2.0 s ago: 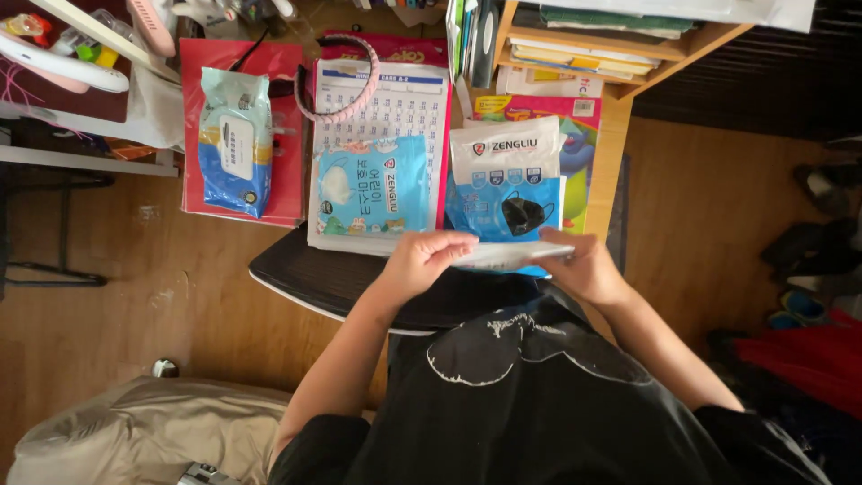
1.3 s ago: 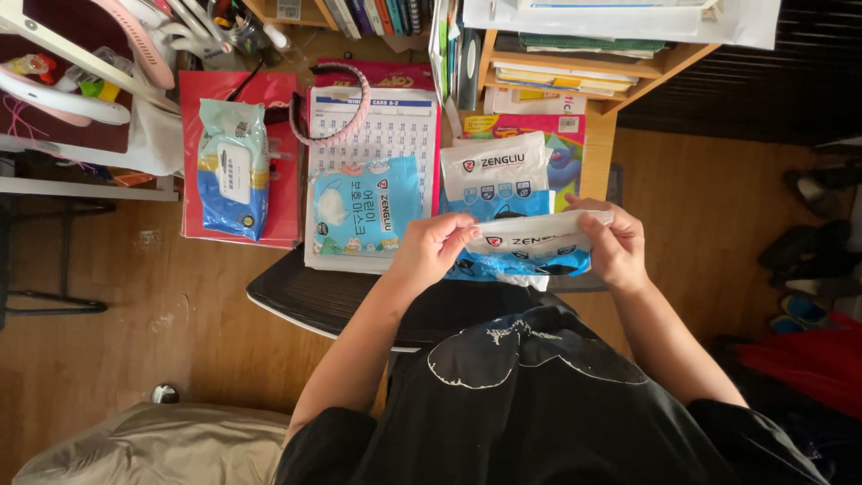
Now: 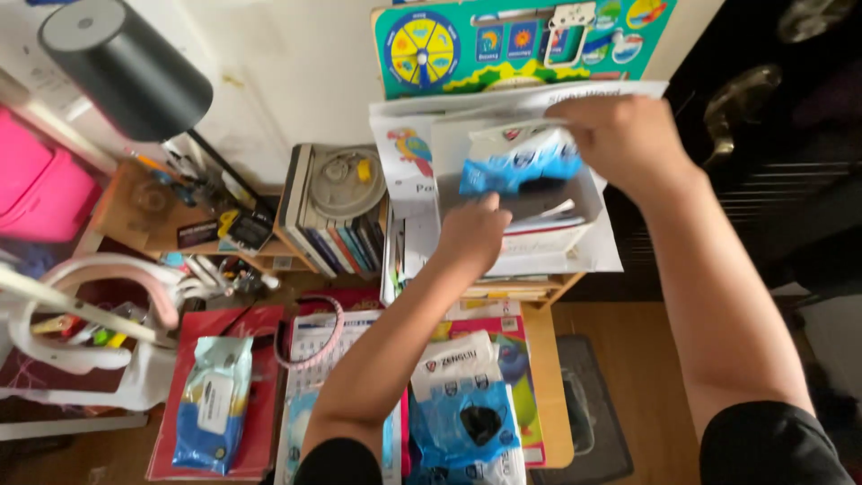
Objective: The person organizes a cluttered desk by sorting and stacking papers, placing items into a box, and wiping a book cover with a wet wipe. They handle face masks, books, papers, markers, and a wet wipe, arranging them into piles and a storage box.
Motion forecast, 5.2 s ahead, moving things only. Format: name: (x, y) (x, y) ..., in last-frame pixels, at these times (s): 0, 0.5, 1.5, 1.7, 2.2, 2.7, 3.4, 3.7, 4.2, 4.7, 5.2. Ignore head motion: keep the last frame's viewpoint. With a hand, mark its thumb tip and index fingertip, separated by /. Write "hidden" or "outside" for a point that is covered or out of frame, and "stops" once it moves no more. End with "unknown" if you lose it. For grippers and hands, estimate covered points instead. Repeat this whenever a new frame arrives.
blue and white Zengliu mask pack: (521, 159) (500, 183) (462, 227) (462, 227) (462, 227) (462, 227) (462, 227) (462, 227) (462, 227) (462, 227) (527, 157)
light blue children's mask pack: (337, 424) (337, 424) (438, 385) (472, 368) (536, 222) (506, 205) hidden hidden hidden (522, 171) (522, 171)
pair of blue and white Zengliu mask bags: (465, 397) (465, 397) (465, 397) (465, 397) (465, 397) (465, 397) (460, 377) (441, 373) (378, 406) (378, 425) (378, 425)
blue and white Zengliu mask pack: (478, 472) (478, 472) (478, 472) (478, 472) (478, 472) (478, 472) (478, 472) (478, 472) (498, 427) (613, 280) (499, 103)
left hand: (496, 228)/(500, 223) (329, 370)/(307, 350) (426, 362)/(420, 360) (464, 365)/(462, 364) (461, 227)/(441, 189) (501, 254)/(502, 238) (447, 416)/(407, 387) (423, 386)/(407, 377) (423, 424)/(363, 377) (480, 260)/(459, 224) (492, 189)/(488, 172)
right hand: (577, 123)/(556, 111) (457, 331)/(446, 316) (456, 370)/(456, 353) (477, 366)/(478, 357) (622, 218)/(589, 193) (569, 217)/(557, 205) (504, 360)/(506, 363) (503, 352)/(499, 366) (512, 422)/(522, 419) (616, 293)/(624, 266) (554, 121)/(546, 75)

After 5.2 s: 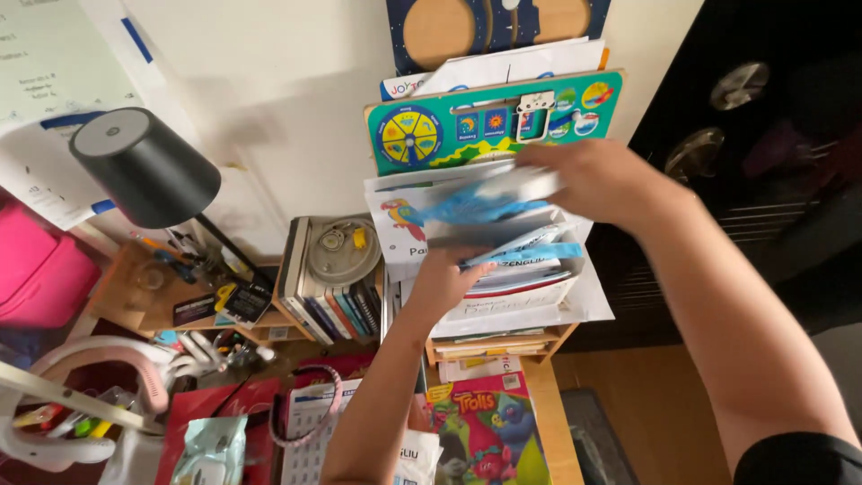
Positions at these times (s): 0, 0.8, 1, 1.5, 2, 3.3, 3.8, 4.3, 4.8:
pair of blue and white Zengliu mask bags: (415, 458) (415, 458) outside outside outside outside outside (597, 473) (597, 473)
left hand: (490, 270)/(485, 253) (349, 448)/(332, 426) outside/(318, 484) outside outside outside outside outside outside/(616, 479)
right hand: (542, 207)/(529, 167) (496, 426)/(498, 435) outside (454, 479)/outside outside outside outside outside outside/(635, 480)

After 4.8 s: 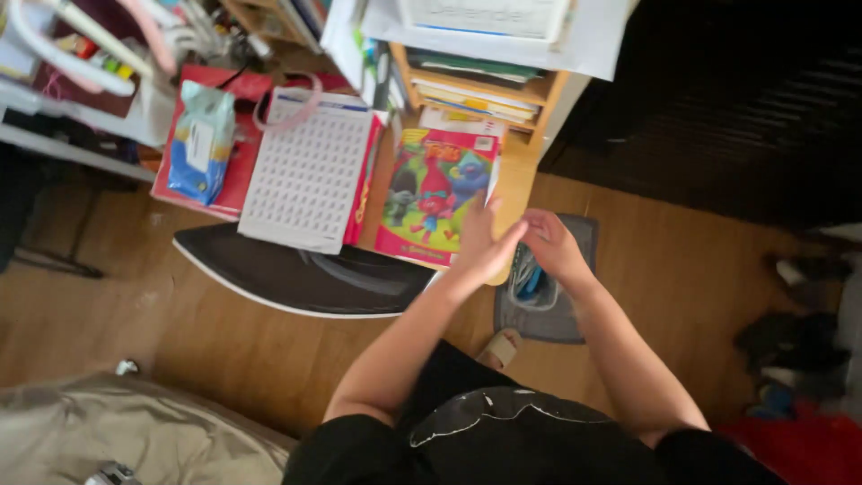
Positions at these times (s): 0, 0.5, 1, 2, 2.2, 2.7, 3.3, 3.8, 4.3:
pink Trolls book stack: (438, 195) (439, 189) (487, 182) (518, 162) stops
pink braided headband: (288, 102) (288, 102) (288, 102) (288, 102) (288, 102) (288, 102) (288, 102) (288, 102) (301, 83)
white paper scrap: hidden hidden (387, 117) (698, 233) (633, 263) (567, 257) hidden hidden hidden
left hand: (524, 224)/(500, 199) (431, 160)/(411, 175) (471, 156)/(453, 159) (588, 344)/(580, 345) (555, 317)/(549, 315) (569, 253)/(561, 247) (565, 290)/(581, 285) (313, 212)/(297, 190) (250, 168)/(249, 151)
right hand: (522, 232)/(528, 214) (484, 199)/(506, 191) (535, 191)/(554, 182) (688, 234)/(674, 240) (627, 264)/(616, 275) (573, 262)/(577, 263) (567, 260)/(563, 259) (437, 170)/(429, 160) (292, 108)/(284, 89)

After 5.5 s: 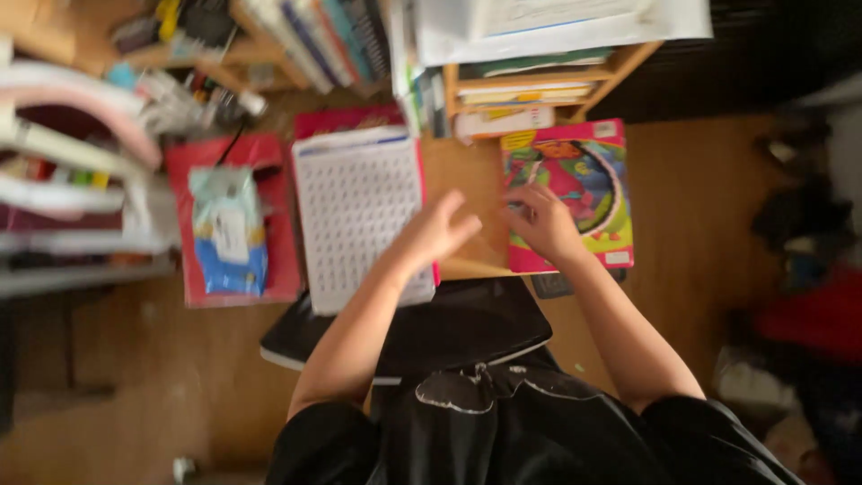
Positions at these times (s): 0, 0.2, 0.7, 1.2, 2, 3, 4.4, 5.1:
pink braided headband: (568, 189) (552, 176) stops
stack of math worksheets: (361, 216) (362, 220) (335, 216) (326, 165) (462, 184) (430, 166) (338, 183) (263, 164)
teal weather wheel chart: (401, 74) (401, 74) (401, 74) (401, 74) (403, 58) (387, 44) hidden hidden
left hand: (475, 226)/(458, 199) (361, 206)/(312, 191) (311, 226)/(284, 221) (267, 203)/(257, 198) (360, 144)/(322, 83) (348, 75)/(345, 50) (256, 197)/(279, 193) (239, 194)/(233, 172)
right hand: (503, 216)/(504, 201) (429, 208)/(432, 189) (392, 216)/(398, 208) (385, 203)/(389, 181) (487, 222)/(502, 188) (409, 209)/(401, 189) (334, 241)/(323, 212) (359, 168)/(366, 149)

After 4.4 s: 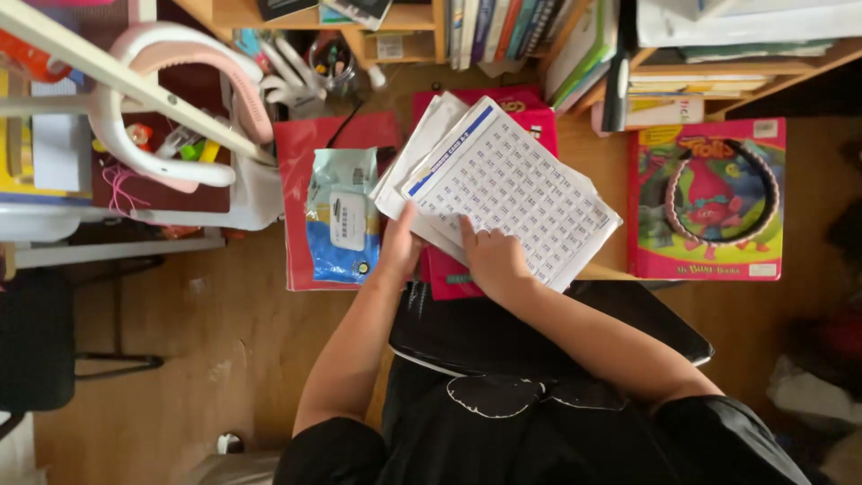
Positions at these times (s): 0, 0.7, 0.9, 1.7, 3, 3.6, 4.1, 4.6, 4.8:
stack of math worksheets: (509, 195) (494, 184) (539, 212) (722, 272) (775, 221) outside (685, 128) (607, 86) (602, 51)
teal weather wheel chart: hidden hidden hidden (668, 251) (684, 214) (714, 212) (625, 125) (585, 78) (573, 71)
left hand: (408, 195)/(418, 190) (432, 202)/(421, 175) (444, 221)/(451, 191) (623, 356)/(647, 334) (600, 93)/(582, 44) (567, 89)/(571, 61) (570, 85)/(578, 58) (563, 97)/(574, 62) (560, 116)/(564, 89)
right hand: (474, 249)/(466, 217) (548, 186)/(558, 166) (570, 197)/(585, 180) (609, 271)/(639, 248) (646, 276)/(658, 258) (666, 281)/(698, 264) (592, 222)/(611, 205) (554, 181)/(587, 155) (574, 132)/(574, 144)

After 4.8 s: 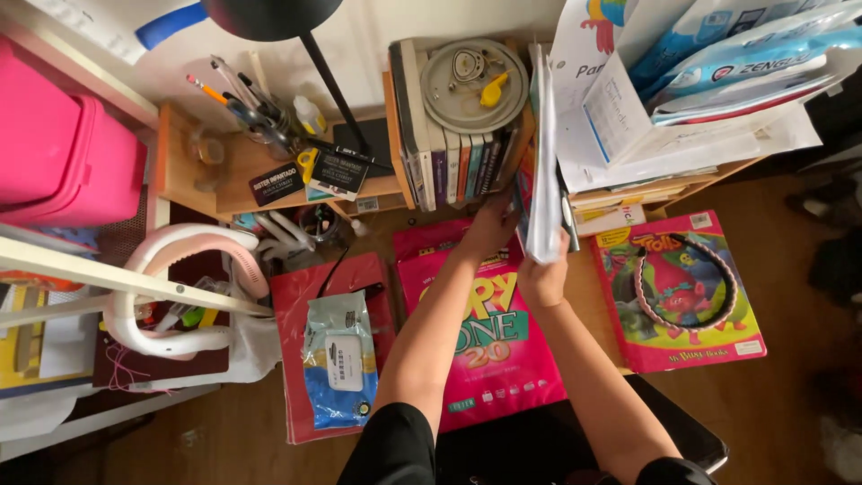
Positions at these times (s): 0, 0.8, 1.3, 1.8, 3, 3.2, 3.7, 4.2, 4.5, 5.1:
pink braided headband: (686, 283) (686, 283) (686, 283) (686, 283) (686, 283) (686, 283) (686, 283) (686, 283) (686, 283) (704, 261)
stack of math worksheets: (543, 162) (542, 162) (534, 143) (466, 231) stops
teal weather wheel chart: (524, 182) (531, 168) (527, 156) (533, 172) hidden hidden hidden hidden hidden hidden
white paper strip: hidden hidden hidden hidden (808, 353) outside (688, 343) (687, 293) hidden hidden
left hand: (523, 215)/(521, 192) (549, 244)/(529, 201) (527, 204)/(510, 177) (563, 232)/(545, 246) (834, 385)/(822, 331) outside (697, 332)/(684, 334) (712, 340)/(699, 338) outside (726, 404)/(730, 391)
right hand: (539, 230)/(541, 238) (529, 238)/(537, 222) (537, 234)/(539, 230) (550, 195)/(557, 207) (814, 411)/(810, 411) outside (694, 354)/(691, 359) (725, 344)/(718, 341) (832, 345)/(829, 339) (702, 318)/(701, 304)

